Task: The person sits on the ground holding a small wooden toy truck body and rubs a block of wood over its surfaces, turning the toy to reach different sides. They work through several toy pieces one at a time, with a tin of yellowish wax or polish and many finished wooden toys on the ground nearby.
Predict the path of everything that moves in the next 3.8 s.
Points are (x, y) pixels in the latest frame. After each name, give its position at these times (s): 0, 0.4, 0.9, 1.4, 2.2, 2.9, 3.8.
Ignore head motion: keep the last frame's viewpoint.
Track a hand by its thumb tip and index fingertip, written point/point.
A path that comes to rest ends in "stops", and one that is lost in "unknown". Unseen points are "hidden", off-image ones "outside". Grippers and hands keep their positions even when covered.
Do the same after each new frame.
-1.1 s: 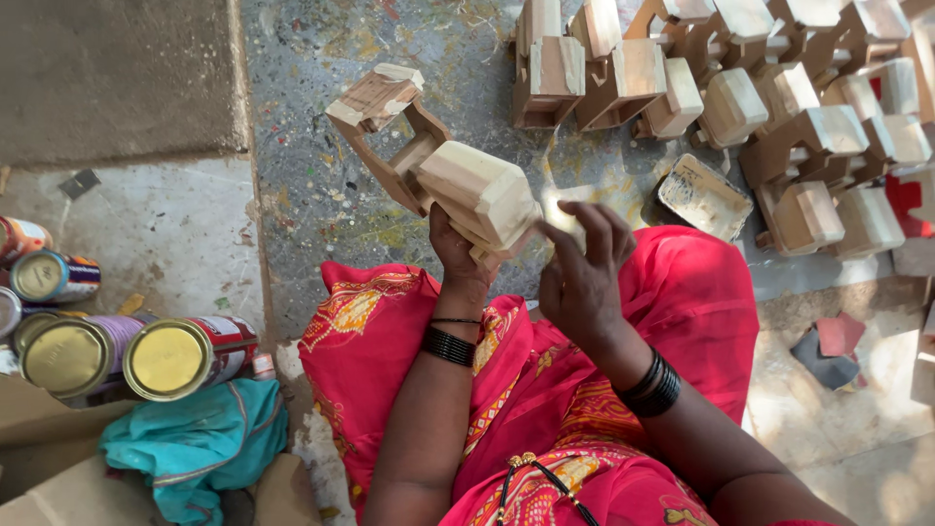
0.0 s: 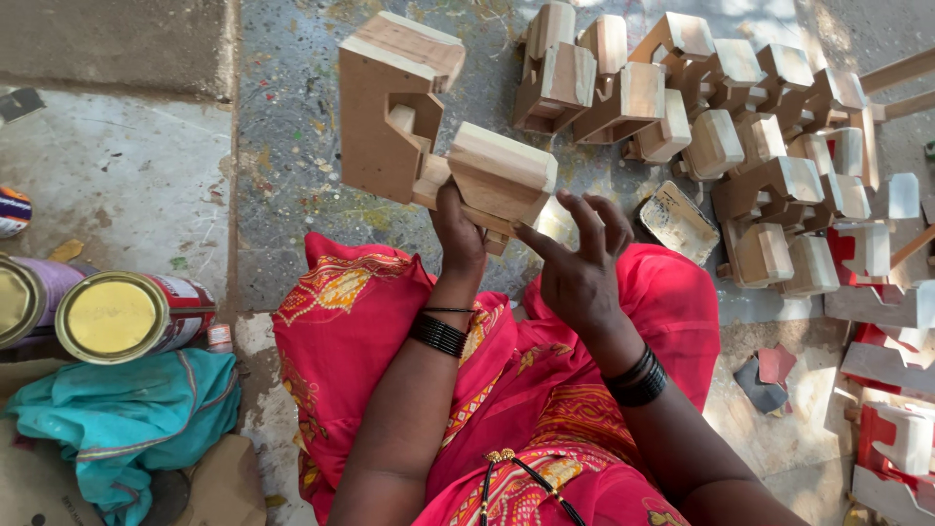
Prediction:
wooden toy truck body: (441, 146) (447, 137) (485, 138) (545, 170) (506, 200) (484, 199) (488, 163)
left hand: (451, 181)/(461, 162) (455, 168)/(459, 149) (481, 174)/(511, 165) (527, 195)/(603, 198) (495, 236)/(553, 231) (494, 244)/(546, 237) (487, 191)/(500, 185)
right hand: (562, 254)/(530, 234) (651, 240)/(646, 220) (837, 329)/(838, 324) (892, 265)/(905, 250) (698, 238)/(705, 226) (682, 239)/(684, 227) (664, 235)/(690, 202)

